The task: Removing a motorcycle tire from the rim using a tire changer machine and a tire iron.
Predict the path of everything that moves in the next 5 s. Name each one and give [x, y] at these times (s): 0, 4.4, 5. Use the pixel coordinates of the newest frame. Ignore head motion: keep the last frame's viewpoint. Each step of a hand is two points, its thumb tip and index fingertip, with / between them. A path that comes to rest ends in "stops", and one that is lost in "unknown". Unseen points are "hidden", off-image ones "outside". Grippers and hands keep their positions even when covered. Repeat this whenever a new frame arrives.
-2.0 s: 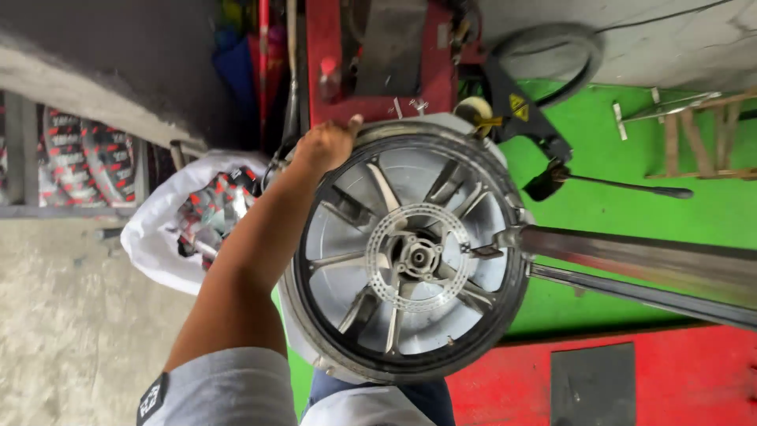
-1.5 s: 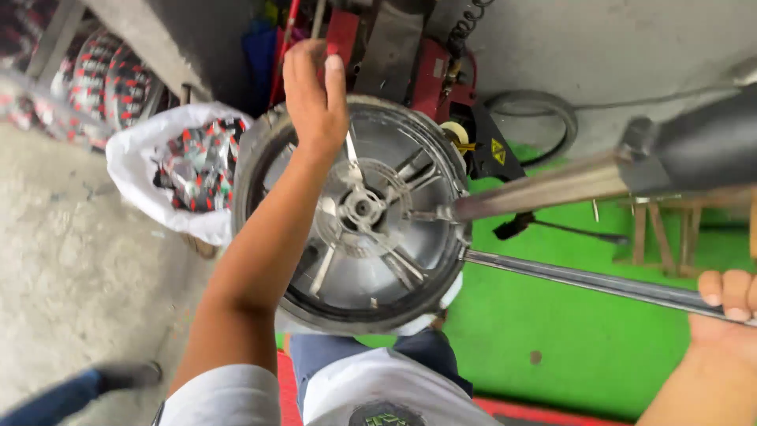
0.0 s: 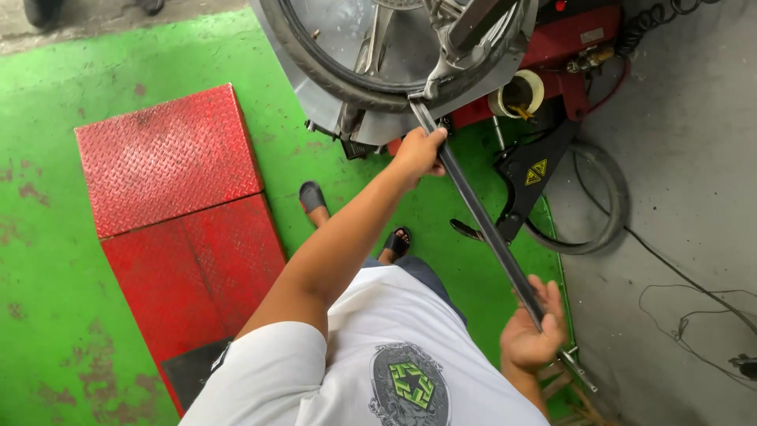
long steel tire iron: [487, 227] outside outside
motorcycle wheel with tire and brake disc: [390, 18] [430, 28] outside
left hand: [444, 132]/[437, 145] [331, 89]/[328, 83] outside
right hand: [553, 321]/[538, 286] outside outside

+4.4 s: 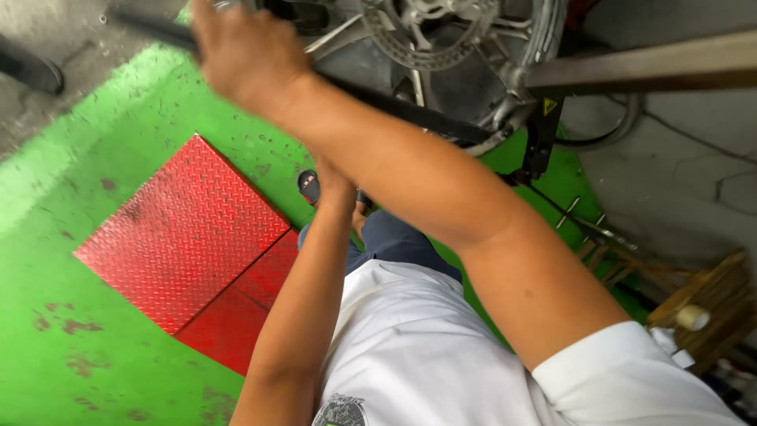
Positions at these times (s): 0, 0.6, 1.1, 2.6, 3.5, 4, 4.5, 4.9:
long steel tire iron: [302, 78] [283, 147] [331, 185] [439, 303] [379, 329] [369, 310] [375, 295] [375, 299]
motorcycle wheel with tire and brake disc: [420, 30] outside outside [399, 25] [427, 24] outside outside outside
left hand: [353, 149]/[343, 141] [286, 51]/[262, 39] outside [225, 74]/[275, 89] [288, 68]/[287, 105] [264, 30]/[267, 68] outside/[251, 25] [179, 18]/[197, 59]
right hand: [211, 40]/[206, 40] [141, 130]/[137, 135] [323, 214]/[307, 174] [450, 287]/[447, 284] [396, 314]/[392, 310] [394, 297]/[391, 295] [400, 283]/[395, 280] [401, 285]/[396, 283]

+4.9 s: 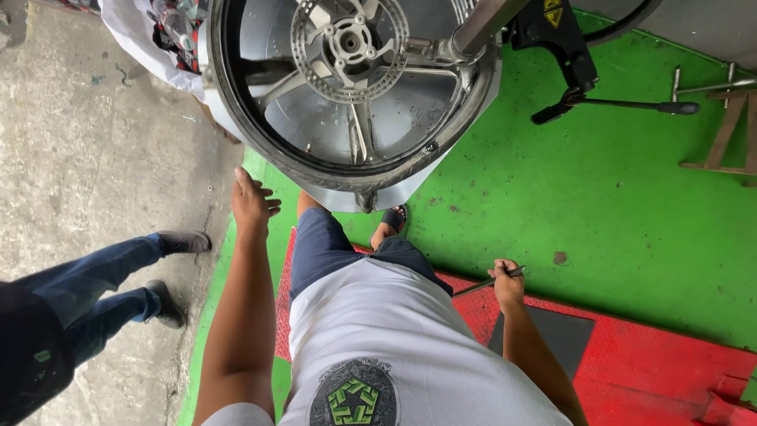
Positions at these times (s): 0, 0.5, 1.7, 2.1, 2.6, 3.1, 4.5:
left hand: [237, 169]/[259, 185] [265, 257]/[260, 272] [275, 247]/[267, 257] stops
right hand: [499, 262]/[495, 262] [498, 257]/[494, 256] [489, 261]/[481, 265] [488, 258]/[482, 261] [486, 261]/[483, 266] [481, 264]/[480, 269] [478, 264]/[477, 268]

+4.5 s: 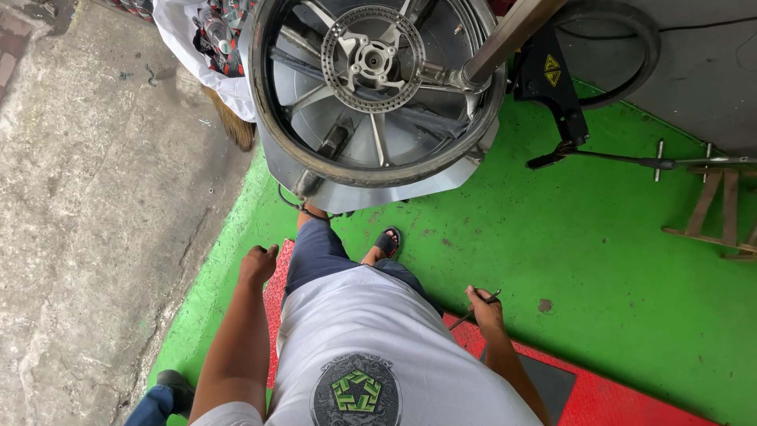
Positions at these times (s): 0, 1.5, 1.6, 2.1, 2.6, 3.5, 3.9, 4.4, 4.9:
long steel tire iron: [468, 315] [477, 320] [477, 320] [476, 319] [455, 315] [437, 339] [437, 330] [428, 351] [432, 353]
left hand: [278, 246]/[268, 257] [279, 256]/[269, 267] [279, 258]/[270, 268] [282, 205]/[270, 197] [390, 171]/[381, 171] [393, 151]/[387, 156] [394, 160]/[400, 164] [395, 164]/[400, 165] [396, 158]/[398, 165]
right hand: [468, 288]/[466, 293] [475, 295]/[473, 300] [475, 296]/[474, 302] [473, 295]/[473, 301] [459, 293]/[457, 297] [439, 314]/[438, 323] [449, 307]/[444, 312] [433, 326]/[431, 332] [440, 328]/[436, 333]

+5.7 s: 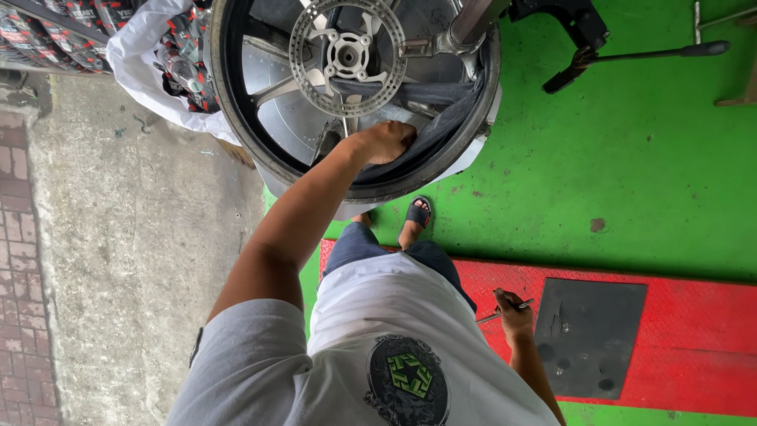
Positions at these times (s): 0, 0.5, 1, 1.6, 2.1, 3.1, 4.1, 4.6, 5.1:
left hand: [406, 143]/[411, 147] [405, 141]/[413, 142] [402, 142]/[417, 142] [406, 140]/[417, 137] [398, 140]/[412, 138] [400, 142]/[403, 138] [413, 128]/[403, 132] [413, 129]/[404, 136] [413, 127]/[403, 140]

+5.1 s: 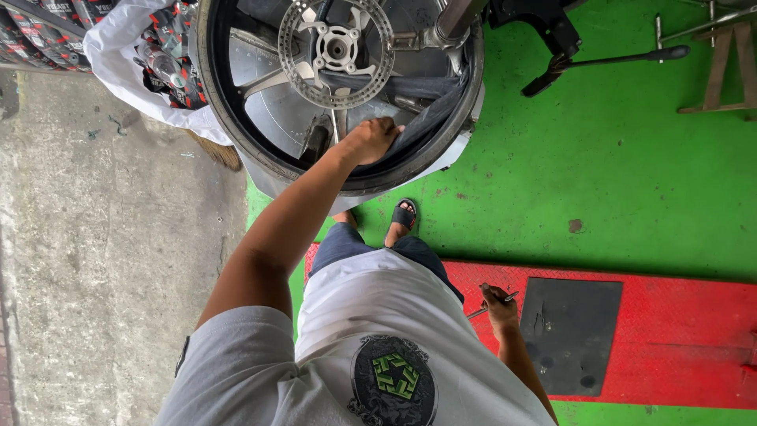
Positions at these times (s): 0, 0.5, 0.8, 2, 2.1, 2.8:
left hand: [405, 127]/[394, 141] [407, 130]/[398, 140] [409, 127]/[399, 139] [409, 128]/[404, 136] [410, 124]/[397, 140] [379, 140]/[378, 144]

